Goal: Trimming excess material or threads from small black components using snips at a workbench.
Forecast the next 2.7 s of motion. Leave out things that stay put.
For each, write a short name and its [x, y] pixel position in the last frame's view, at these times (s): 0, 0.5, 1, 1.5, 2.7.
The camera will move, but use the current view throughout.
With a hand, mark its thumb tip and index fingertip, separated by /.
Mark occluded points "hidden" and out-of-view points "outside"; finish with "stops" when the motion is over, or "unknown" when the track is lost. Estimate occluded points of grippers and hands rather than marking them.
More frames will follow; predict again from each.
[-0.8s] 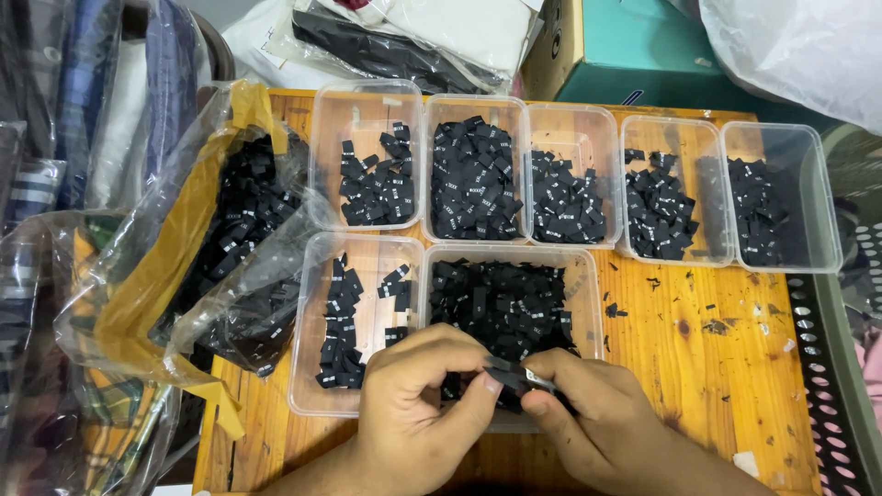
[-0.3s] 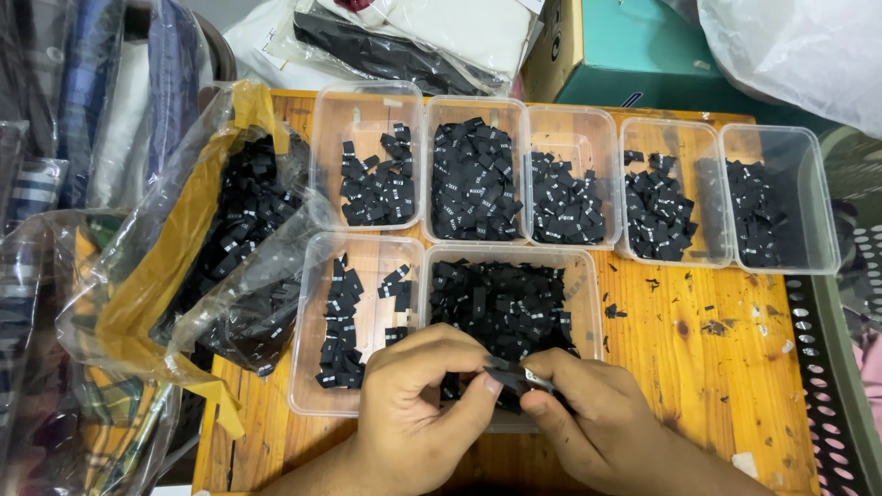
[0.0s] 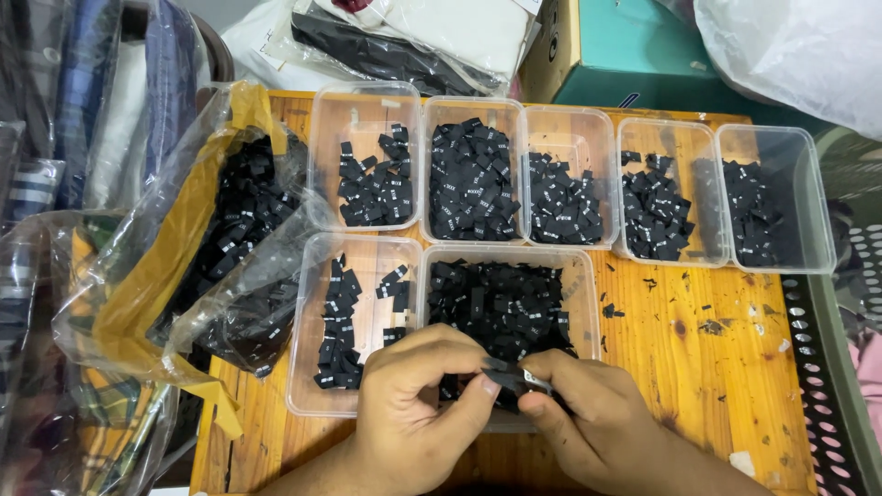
metal thread snips: [532, 379] [554, 349] [552, 341] [539, 375] [532, 381]
small black fabric label: [492, 371] [500, 360] [505, 354] [497, 365] [492, 373]
left hand: [494, 371]/[497, 374] [496, 366]/[506, 355] [508, 374]/[508, 336] [490, 364]/[497, 364] [491, 371]/[493, 373]
right hand: [527, 403]/[517, 391] [567, 375]/[535, 369] [570, 360]/[527, 359] [541, 398]/[519, 378] [531, 403]/[518, 392]

